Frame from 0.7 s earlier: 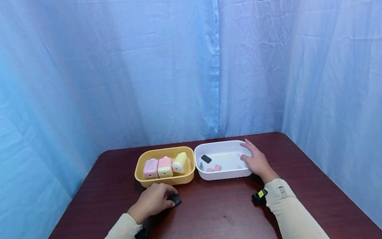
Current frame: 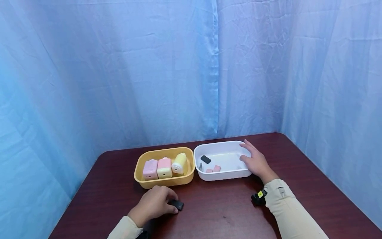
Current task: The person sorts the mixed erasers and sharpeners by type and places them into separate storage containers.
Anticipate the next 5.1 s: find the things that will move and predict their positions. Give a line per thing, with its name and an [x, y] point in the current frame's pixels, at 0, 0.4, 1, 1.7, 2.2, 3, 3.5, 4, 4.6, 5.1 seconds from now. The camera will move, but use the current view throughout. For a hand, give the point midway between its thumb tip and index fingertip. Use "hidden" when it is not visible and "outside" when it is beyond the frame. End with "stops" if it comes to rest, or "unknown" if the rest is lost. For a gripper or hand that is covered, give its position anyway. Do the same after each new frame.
black rectangular eraser: [177, 205] [179, 204] [185, 199] [193, 191] [197, 182] [201, 170] [203, 164] [204, 159] [204, 153] [209, 151]
left hand: [181, 205] [180, 204] [187, 198] [195, 192] [199, 183] [203, 170] [205, 165] [207, 161] [206, 154] [210, 153]

